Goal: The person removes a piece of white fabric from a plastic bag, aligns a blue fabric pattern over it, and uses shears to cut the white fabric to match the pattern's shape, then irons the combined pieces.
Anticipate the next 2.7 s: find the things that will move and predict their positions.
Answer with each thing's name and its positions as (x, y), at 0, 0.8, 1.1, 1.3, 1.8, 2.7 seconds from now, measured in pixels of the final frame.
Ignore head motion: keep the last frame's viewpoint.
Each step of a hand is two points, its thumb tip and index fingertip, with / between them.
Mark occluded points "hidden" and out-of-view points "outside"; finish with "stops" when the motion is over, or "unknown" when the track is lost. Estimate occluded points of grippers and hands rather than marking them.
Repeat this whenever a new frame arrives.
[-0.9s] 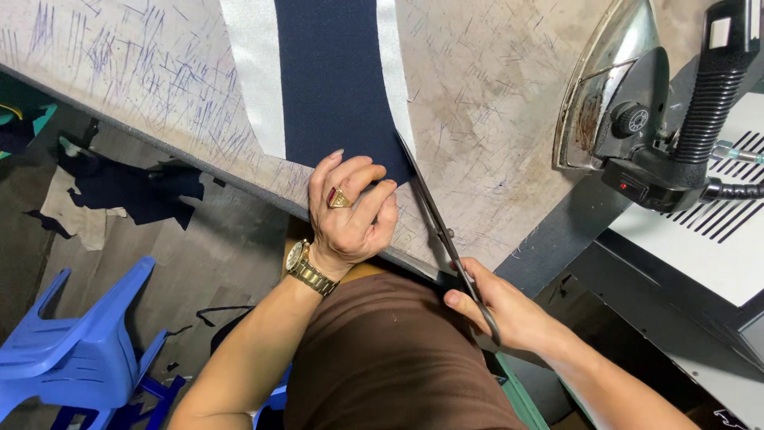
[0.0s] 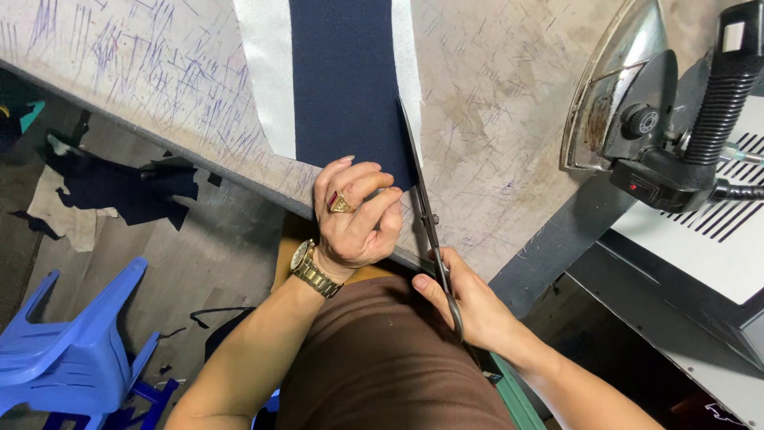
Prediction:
large dark metal shears: (430, 223) (411, 205) (407, 204) (405, 207) (401, 211) (394, 186)
left hand: (395, 198)/(399, 193) (407, 189)/(397, 174) (387, 158)/(384, 164) (393, 172)/(381, 164) (389, 175)/(383, 180) (367, 176)/(367, 178)
right hand: (416, 278)/(422, 264) (390, 257)/(398, 252) (389, 264)/(397, 267) (388, 260)/(397, 263) (385, 264)/(392, 264) (372, 241)/(381, 242)

